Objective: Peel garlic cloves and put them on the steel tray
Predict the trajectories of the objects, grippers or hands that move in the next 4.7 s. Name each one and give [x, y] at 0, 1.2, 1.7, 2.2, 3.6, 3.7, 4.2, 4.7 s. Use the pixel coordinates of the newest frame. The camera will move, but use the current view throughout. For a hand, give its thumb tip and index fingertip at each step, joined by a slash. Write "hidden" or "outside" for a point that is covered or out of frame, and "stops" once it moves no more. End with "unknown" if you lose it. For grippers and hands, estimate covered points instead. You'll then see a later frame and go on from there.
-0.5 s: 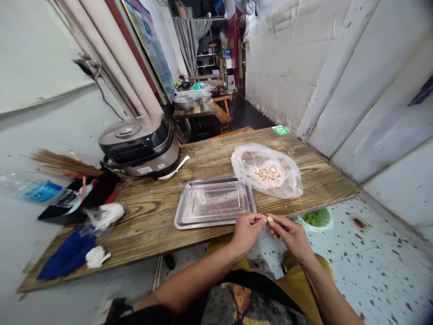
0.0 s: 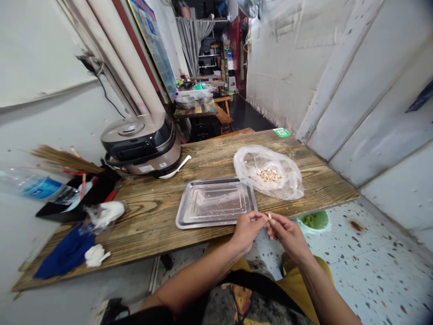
pale garlic clove: [269, 217] [272, 226] [272, 226] [268, 210] [248, 194] [248, 193] [249, 193] [252, 193]
left hand: [270, 219]/[270, 223] [274, 228]/[275, 231] [273, 228]/[273, 234] [266, 207]/[268, 212] [242, 193]/[244, 197] [243, 193]/[244, 197] [244, 196]/[247, 197] [240, 203]/[240, 205]
right hand: [271, 221]/[266, 214] [274, 233]/[268, 222] [274, 234]/[268, 222] [269, 213]/[263, 204] [246, 197]/[242, 190] [247, 196]/[242, 190] [247, 196]/[243, 191] [250, 193]/[244, 193]

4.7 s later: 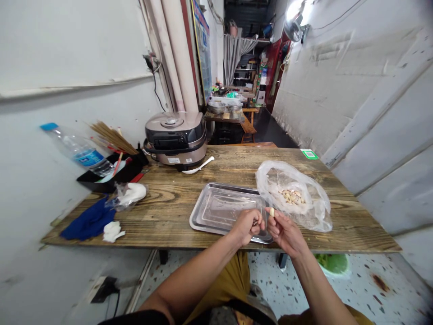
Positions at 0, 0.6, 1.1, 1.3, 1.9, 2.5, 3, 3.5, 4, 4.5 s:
pale garlic clove: [272, 212] [280, 229] [280, 231] [281, 229] [286, 224] [280, 225] [271, 227] [249, 208] stops
left hand: [261, 220]/[260, 222] [282, 231]/[281, 235] [284, 232]/[282, 236] [284, 230]/[282, 234] [281, 226]/[279, 228] [273, 228]/[271, 229] [271, 220]/[266, 231] [284, 256]/[278, 269] [288, 265]/[292, 263] [296, 261]/[294, 269]
right hand: [275, 213]/[266, 210] [283, 233]/[276, 226] [284, 236]/[277, 227] [284, 234]/[277, 225] [288, 226]/[282, 221] [284, 225]/[279, 220] [275, 224]/[271, 221] [284, 198]/[281, 199] [295, 196]/[295, 198] [297, 202]/[295, 203]

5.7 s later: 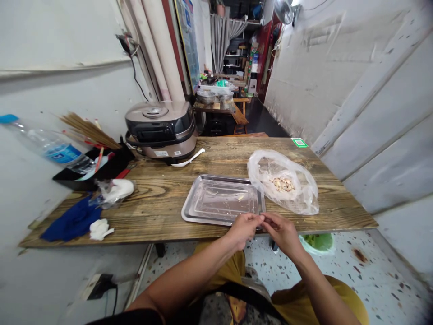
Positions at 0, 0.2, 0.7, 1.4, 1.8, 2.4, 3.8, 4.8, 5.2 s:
pale garlic clove: [262, 218] [259, 201] [263, 205] [257, 215] [257, 211] [262, 206] [261, 213] [245, 196] [248, 195]
right hand: [262, 222]/[258, 215] [261, 206]/[259, 199] [263, 210]/[259, 201] [263, 220]/[255, 214] [261, 216]/[254, 210] [264, 211]/[257, 205] [264, 214]/[259, 216] [249, 195]/[248, 200] [251, 196]/[246, 194]

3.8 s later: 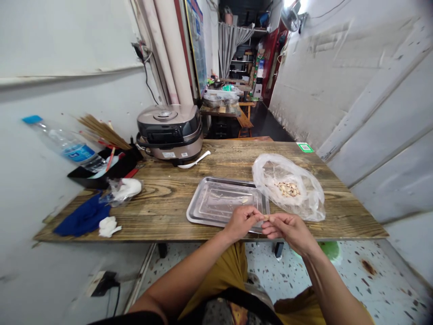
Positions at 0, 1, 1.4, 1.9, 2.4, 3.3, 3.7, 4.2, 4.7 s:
pale garlic clove: [266, 218] [250, 199] [253, 198] [251, 197] [273, 219] [277, 224] [275, 224] [277, 224] [278, 227]
left hand: [264, 216]/[263, 221] [250, 197]/[250, 205] [253, 196]/[252, 204] [251, 194]/[252, 203] [271, 216]/[271, 227] [275, 225]/[279, 222] [274, 222]/[274, 221] [271, 220]/[269, 225] [279, 228]/[279, 228]
right hand: [270, 219]/[264, 220] [255, 198]/[253, 203] [256, 199]/[251, 198] [253, 207]/[249, 208] [272, 223]/[270, 220] [275, 228]/[274, 226] [274, 227]/[274, 226] [277, 227]/[275, 225] [279, 232]/[275, 230]

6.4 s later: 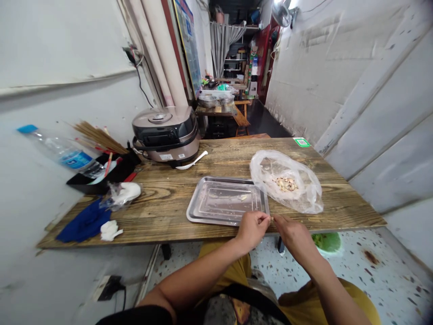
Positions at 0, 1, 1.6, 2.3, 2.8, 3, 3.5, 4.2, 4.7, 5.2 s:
left hand: [269, 218]/[273, 224] [258, 214]/[253, 213] [268, 213]/[269, 214] [267, 214]/[269, 216] [267, 214]/[270, 217] [267, 215]/[270, 217] [267, 215]/[270, 219] [270, 215]/[272, 218] [272, 213]/[273, 216] [271, 214]/[275, 221]

